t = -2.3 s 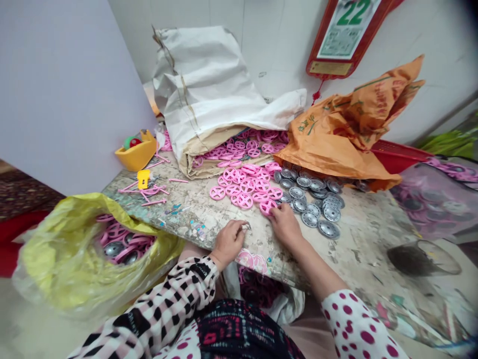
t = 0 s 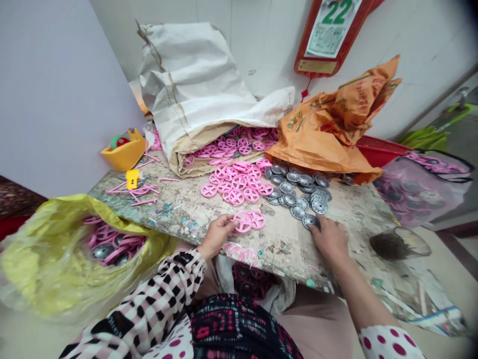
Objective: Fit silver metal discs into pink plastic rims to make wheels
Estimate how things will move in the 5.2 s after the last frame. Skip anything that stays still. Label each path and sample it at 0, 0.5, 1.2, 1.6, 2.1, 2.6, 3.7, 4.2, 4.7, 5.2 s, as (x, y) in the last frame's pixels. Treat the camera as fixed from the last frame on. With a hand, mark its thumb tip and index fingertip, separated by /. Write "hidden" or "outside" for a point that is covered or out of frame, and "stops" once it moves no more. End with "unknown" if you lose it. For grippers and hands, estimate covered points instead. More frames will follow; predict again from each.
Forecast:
pink plastic rim: (242, 221) (243, 223) (259, 233) (259, 239) (266, 249) (264, 243) (255, 278) hidden hidden hidden
pink plastic rim: (256, 219) (256, 219) (256, 219) (256, 219) (256, 219) (256, 219) (256, 219) (252, 226) (252, 232) (258, 238)
silver metal disc: (311, 222) (312, 232) (260, 239) (281, 236) (277, 247) (272, 247) (255, 282) hidden hidden hidden
silver metal disc: hidden hidden (315, 235) (315, 235) (315, 235) (315, 235) (315, 235) (315, 235) (314, 232) (260, 242)
left hand: (241, 222)/(239, 219) (242, 223)/(239, 221) (263, 239)/(258, 235) (259, 234)/(257, 233) (263, 241)/(268, 239) (266, 245)/(265, 238) (249, 236)/(248, 230) (245, 236)/(247, 221) (250, 233)/(248, 231) (261, 240)/(258, 237)
right hand: (311, 224)/(316, 217) (311, 230)/(317, 226) (264, 239)/(268, 241) (285, 232)/(288, 238) (277, 243)/(272, 240) (279, 241)/(282, 247) (262, 260)/(259, 254) (256, 233)/(253, 234) (313, 231)/(312, 225) (266, 234)/(266, 228)

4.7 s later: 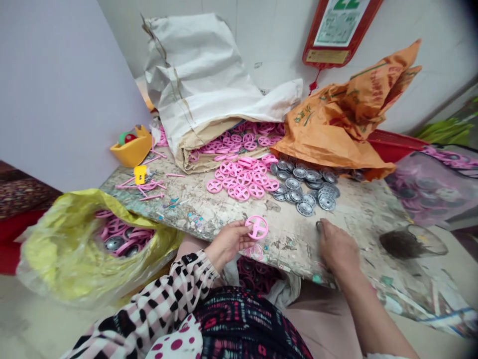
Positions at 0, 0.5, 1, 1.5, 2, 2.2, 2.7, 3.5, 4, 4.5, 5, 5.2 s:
pink plastic rim: (257, 227) (264, 233) (261, 239) (260, 241) hidden hidden hidden hidden hidden hidden hidden hidden
silver metal disc: (320, 228) (265, 237) (261, 241) (260, 242) hidden hidden hidden hidden hidden hidden hidden hidden
pink plastic rim: hidden hidden hidden hidden hidden hidden hidden (247, 190) (247, 190) (246, 194) (241, 218) (239, 217)
silver metal disc: hidden hidden hidden hidden hidden hidden (278, 197) (258, 209) stops
left hand: (255, 228)/(252, 226) (266, 235)/(263, 232) (265, 235)/(257, 235) (261, 237)/(257, 235) (244, 221)/(245, 212) (244, 223)/(245, 215) (243, 224)/(245, 216) (243, 224)/(245, 217) (243, 224)/(245, 217) stops
right hand: (319, 227)/(318, 221) (272, 229)/(271, 223) (265, 233)/(264, 233) (263, 236)/(264, 236) (288, 228)/(288, 220) (307, 200)/(318, 190) (274, 198)/(278, 188) (264, 186)/(271, 182) (267, 206)/(267, 200) (249, 204)/(253, 202) (259, 224)/(257, 219) (261, 220)/(261, 213)

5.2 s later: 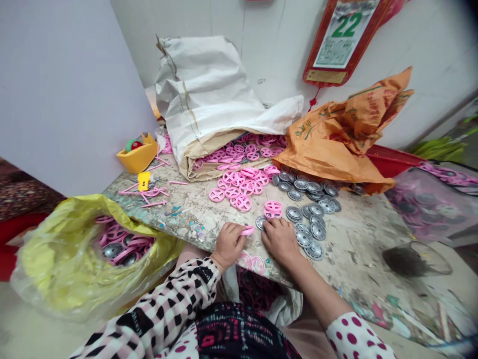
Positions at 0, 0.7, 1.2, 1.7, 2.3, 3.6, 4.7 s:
pink plastic rim: (247, 230) (236, 232) (247, 234) (255, 251) hidden hidden hidden
silver metal disc: (261, 222) (264, 226) (249, 230) (254, 251) hidden hidden hidden
pink plastic rim: (273, 207) (273, 207) (273, 207) (273, 207) (273, 207) (252, 243) hidden
silver metal disc: hidden hidden hidden (285, 238) (284, 236) (253, 246) hidden
left hand: (245, 235)/(250, 231) (234, 224)/(236, 223) (244, 229)/(244, 225) (257, 243)/(251, 242) (243, 225)/(244, 220) (250, 254)/(249, 246) (252, 251)/(254, 241)
right hand: (264, 231)/(264, 225) (265, 228)/(264, 218) (254, 221)/(261, 224) (259, 240)/(258, 240) (280, 244)/(280, 235) (257, 246)/(256, 240) (274, 220)/(275, 211)

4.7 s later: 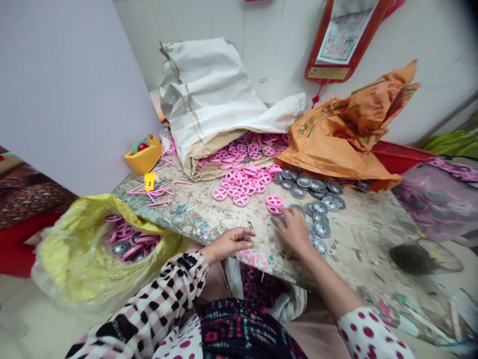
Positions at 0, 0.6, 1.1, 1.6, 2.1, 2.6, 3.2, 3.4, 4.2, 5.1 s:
pink plastic rim: (275, 203) (248, 224) (244, 227) (250, 231) (253, 230) (253, 239) (257, 274) hidden hidden hidden
silver metal disc: (278, 218) (278, 218) (276, 219) (278, 219) (255, 229) (253, 243) hidden hidden hidden hidden
pink plastic rim: hidden (266, 207) (266, 207) (266, 207) (266, 207) (266, 207) (266, 207) (266, 207) (253, 239) (256, 238)
silver metal disc: hidden hidden hidden hidden (277, 220) (277, 220) (277, 220) (277, 220) (278, 223) (256, 243)
left hand: (254, 247)/(256, 238) (244, 224)/(242, 219) (243, 225)/(239, 220) (245, 228)/(245, 224) (252, 228)/(249, 223) (257, 237)/(249, 235) (248, 234)/(246, 229) (248, 235)/(247, 230) (251, 237)/(248, 235) (259, 239)/(254, 237)
right hand: (276, 217)/(277, 209) (248, 234)/(250, 221) (276, 220)/(277, 217) (280, 220)/(278, 216) (264, 223)/(259, 220) (260, 234)/(257, 231) (261, 266)/(255, 260) (268, 227)/(265, 225) (277, 226)/(277, 220) (259, 240)/(257, 233)

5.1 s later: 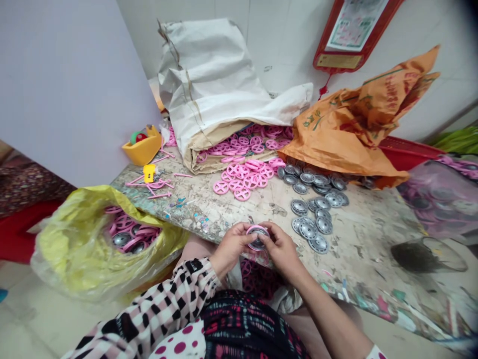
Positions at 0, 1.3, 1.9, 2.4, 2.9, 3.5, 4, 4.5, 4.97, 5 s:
pink plastic rim: (242, 192) (250, 223) (243, 228) (250, 231) (263, 275) hidden hidden hidden hidden hidden
silver metal disc: (300, 226) (302, 234) (244, 225) (249, 236) hidden hidden hidden hidden hidden hidden
pink plastic rim: hidden (235, 186) (235, 186) (235, 186) (235, 186) (242, 195) (248, 232) (253, 232) (256, 270) (258, 272)
silver metal disc: hidden hidden (297, 226) (297, 226) (297, 226) (297, 228) (250, 229) (252, 236) (257, 271) (259, 275)
left hand: (260, 234)/(255, 232) (244, 227)/(246, 222) (247, 236)/(243, 220) (246, 238)/(249, 234) (240, 222)/(241, 217) (239, 202)/(239, 201) (244, 235)/(243, 227) (248, 241)/(249, 230) (240, 225)/(240, 218) (237, 218)/(236, 213)
right hand: (260, 235)/(257, 227) (304, 230)/(306, 228) (251, 221)/(248, 218) (252, 234)/(248, 230) (268, 258)/(263, 253) (298, 231)/(301, 221) (256, 223)/(254, 217) (255, 235)/(252, 228) (259, 262)/(252, 258) (261, 268)/(252, 264)

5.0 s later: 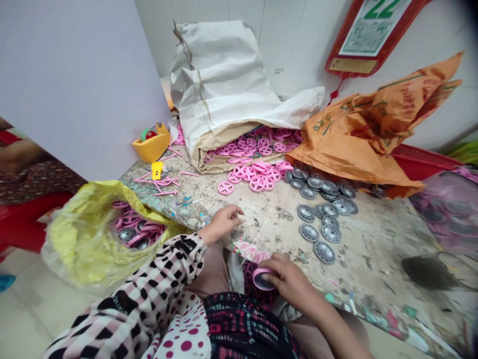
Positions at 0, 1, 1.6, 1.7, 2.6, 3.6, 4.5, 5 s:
pink plastic rim: (225, 187) (265, 233) (265, 243) (266, 253) hidden hidden hidden hidden
silver metal disc: (308, 232) (269, 232) (266, 245) (268, 252) hidden hidden hidden hidden
bunch of pink plastic rims: (258, 177) (258, 177) (258, 177) (258, 177) (249, 172) (259, 189) (260, 199) (264, 203)
left hand: (243, 220)/(243, 215) (264, 228)/(260, 229) (270, 238)/(264, 238) (268, 236)/(263, 230) (240, 215)/(238, 206) (242, 216)/(239, 201) (248, 225)/(247, 208) (248, 226)/(243, 223)
right hand: (266, 272)/(257, 268) (276, 230)/(272, 223) (273, 237)/(268, 235) (271, 243)/(266, 242) (248, 177)/(256, 166) (257, 170)/(260, 176) (266, 192)/(266, 185) (322, 219)/(318, 217)

